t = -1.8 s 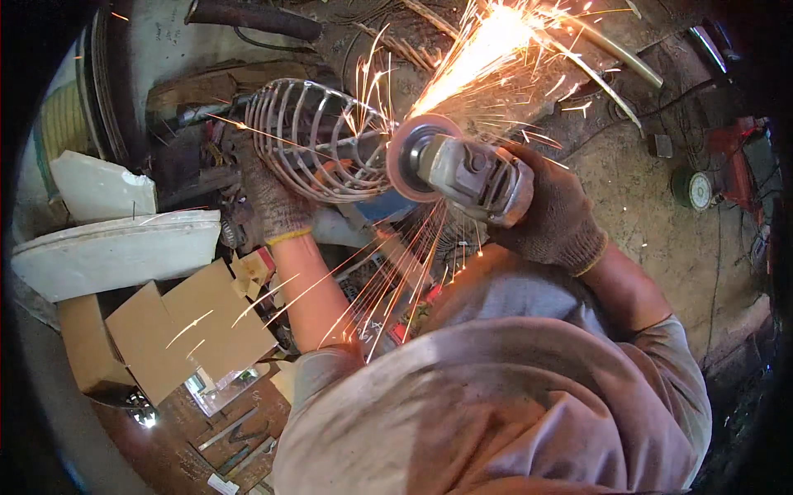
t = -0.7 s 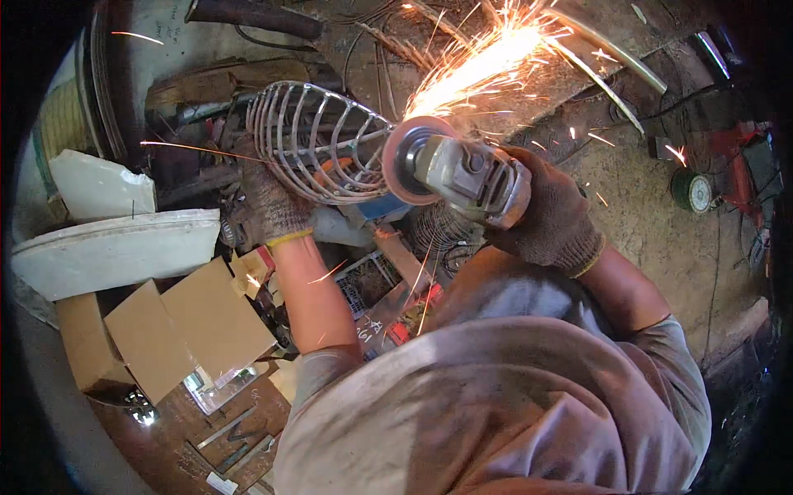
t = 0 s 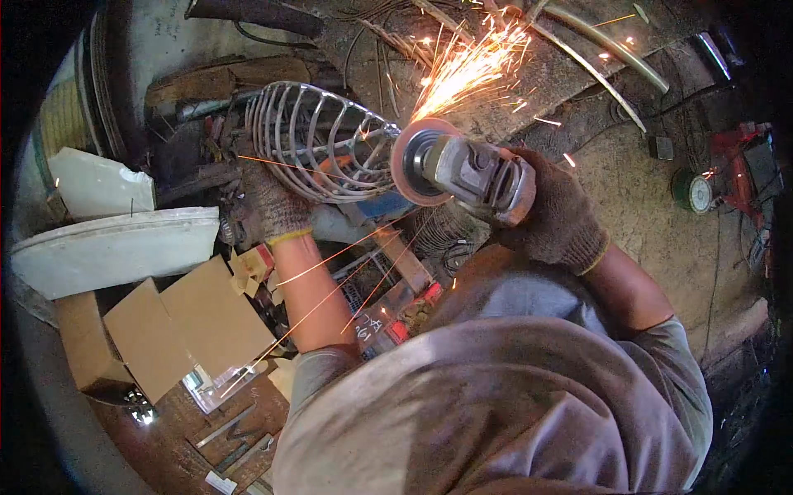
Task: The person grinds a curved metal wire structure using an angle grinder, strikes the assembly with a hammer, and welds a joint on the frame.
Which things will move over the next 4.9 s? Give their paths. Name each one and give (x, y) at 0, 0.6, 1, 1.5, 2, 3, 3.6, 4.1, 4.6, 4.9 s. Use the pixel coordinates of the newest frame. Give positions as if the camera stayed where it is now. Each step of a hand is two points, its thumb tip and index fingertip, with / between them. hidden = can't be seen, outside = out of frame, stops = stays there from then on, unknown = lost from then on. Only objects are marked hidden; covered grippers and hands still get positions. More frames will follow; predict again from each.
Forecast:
orange angle grinder: (481, 181) (476, 178) (477, 183) (473, 175) (473, 176) (469, 181) (473, 181) (476, 173) (471, 169) (468, 170)
right hand: (496, 228)/(503, 150) (490, 226)/(501, 148) (492, 225)/(503, 149) (488, 218)/(500, 143) (490, 221)/(500, 143) (490, 224)/(499, 148) (488, 219)/(497, 146) (490, 216)/(500, 139) (484, 214)/(494, 133) (479, 211)/(492, 138)

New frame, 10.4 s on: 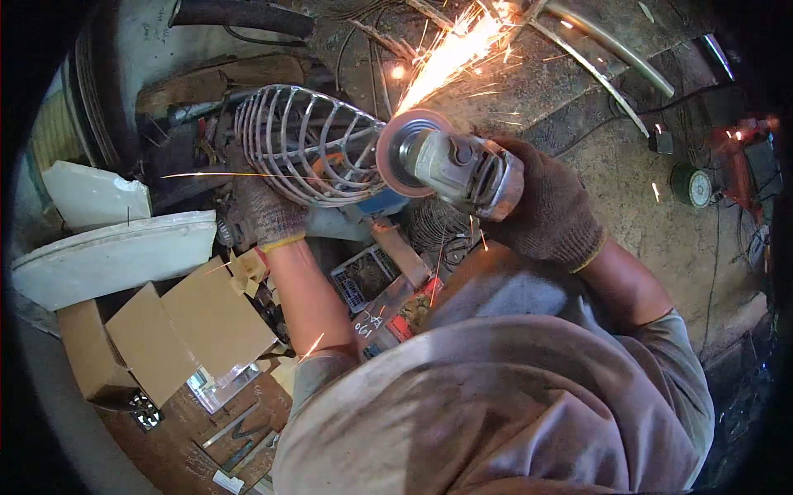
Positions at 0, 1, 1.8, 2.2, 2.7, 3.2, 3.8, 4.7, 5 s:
curved metal wire cage: (310, 145) (312, 151) (298, 164) (297, 162) (304, 153) (306, 152) (302, 151) (303, 152) (301, 143)
orange angle grinder: (468, 173) (479, 170) (436, 179) (438, 187) (448, 181) (456, 195) (453, 174) (457, 193) (439, 187)
left hand: (240, 145)/(258, 122) (242, 144)/(264, 118) (257, 148)/(264, 129) (250, 147)/(260, 126) (260, 149)/(248, 127) (240, 153)/(260, 125) (238, 146)/(254, 122) (233, 146)/(249, 120) (233, 138)/(255, 111)
right hand: (478, 211)/(489, 136) (488, 213)/(496, 146) (465, 227)/(453, 159) (466, 235)/(449, 161) (473, 238)/(459, 163) (474, 232)/(465, 158) (480, 223)/(465, 157) (474, 234)/(470, 163) (462, 223)/(458, 156)

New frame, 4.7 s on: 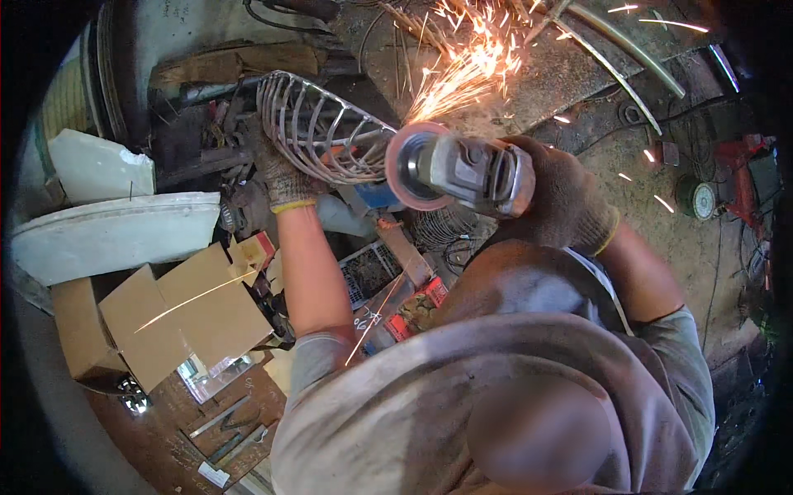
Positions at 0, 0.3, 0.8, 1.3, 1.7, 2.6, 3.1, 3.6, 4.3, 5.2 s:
curved metal wire cage: (322, 131) (321, 122) (335, 116) (331, 112) (349, 110) (383, 127) (382, 118) (377, 104) (401, 87) (435, 88)
orange angle grinder: (481, 173) (464, 167) (496, 172) (469, 157) (538, 176) (608, 197) (600, 198) (587, 195) (614, 202) (712, 190)
left hand: (253, 117)/(270, 95) (253, 110)/(278, 86) (253, 109)/(276, 88) (253, 109)/(279, 89) (256, 106)/(283, 87) (261, 138)/(291, 108) (266, 128)/(287, 109) (285, 81)/(303, 78) (316, 42)/(329, 50) (541, 253)/(540, 222)
right hand: (496, 214)/(495, 145) (484, 204)/(483, 138) (508, 212)/(517, 144) (492, 204)/(498, 126) (539, 215)/(563, 151) (587, 233)/(612, 184) (575, 235)/(605, 178) (569, 234)/(598, 172) (590, 233)/(613, 181) (660, 202)/(685, 157)

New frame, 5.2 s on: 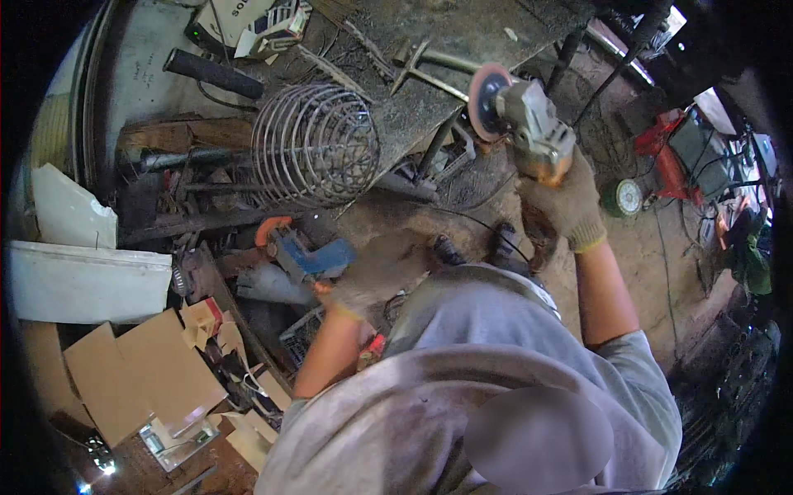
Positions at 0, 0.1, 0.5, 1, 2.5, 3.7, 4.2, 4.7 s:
curved metal wire cage: (316, 145) (316, 145) (316, 145) (316, 145) (283, 146) (306, 164) (327, 181) (335, 186)
orange angle grinder: (537, 139) (529, 121) (508, 108) (515, 74) (469, 19) (487, 27) stops
left hand: (426, 265)/(421, 239) (485, 250)/(481, 222) (530, 207)/(513, 181) (526, 200)/(532, 181) (203, 161)/(230, 150) (242, 232)/(254, 201) (278, 234)/(263, 223) (287, 229)/(287, 207)
right hand: (519, 184)/(540, 139) (510, 159)/(529, 119) (488, 110)/(511, 80) (511, 42)/(495, 33) (469, 27)/(477, 13) (474, 231)/(462, 192) (451, 255)/(442, 218) (492, 221)/(493, 196)

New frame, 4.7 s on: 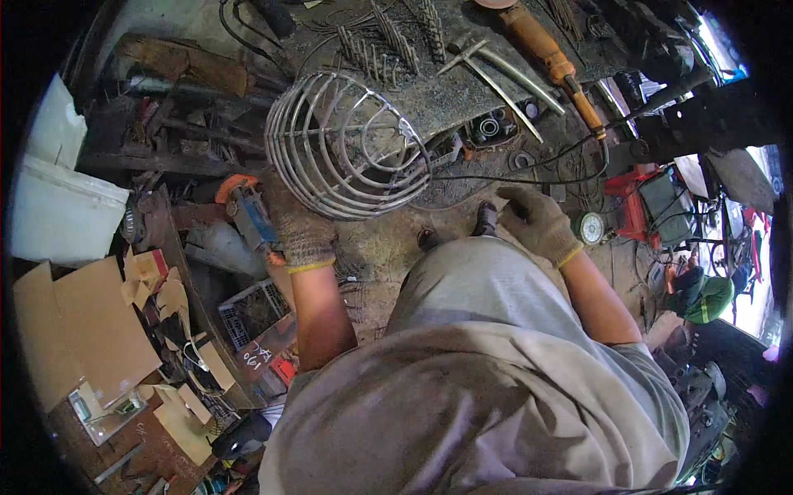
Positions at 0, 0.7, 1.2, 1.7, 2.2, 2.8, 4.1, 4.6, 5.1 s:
curved metal wire cage: (347, 145) (367, 149) (347, 153) (319, 168) (321, 167) (359, 152) (348, 159) (348, 158) (339, 165)
dark welding electrode holder with cable: (675, 90) (675, 90) (675, 90) (669, 84) (730, 127) (653, 147) (451, 160) (448, 161) (572, 113)
left hand: (290, 175)/(292, 152) (314, 160)/(331, 146) (307, 153)/(313, 148) (285, 178)/(272, 164) (291, 178)/(276, 167) (300, 155)/(313, 153) (293, 152)/(306, 142) (293, 153)/(309, 141) (317, 166)/(309, 150)
right hand: (504, 216)/(506, 194) (540, 278)/(544, 278) (635, 147)/(639, 150) (641, 87)/(648, 96) (702, 121)/(697, 113) (620, 183)/(617, 169) (452, 190)/(454, 173) (445, 194)/(451, 171) (552, 145)/(573, 129)

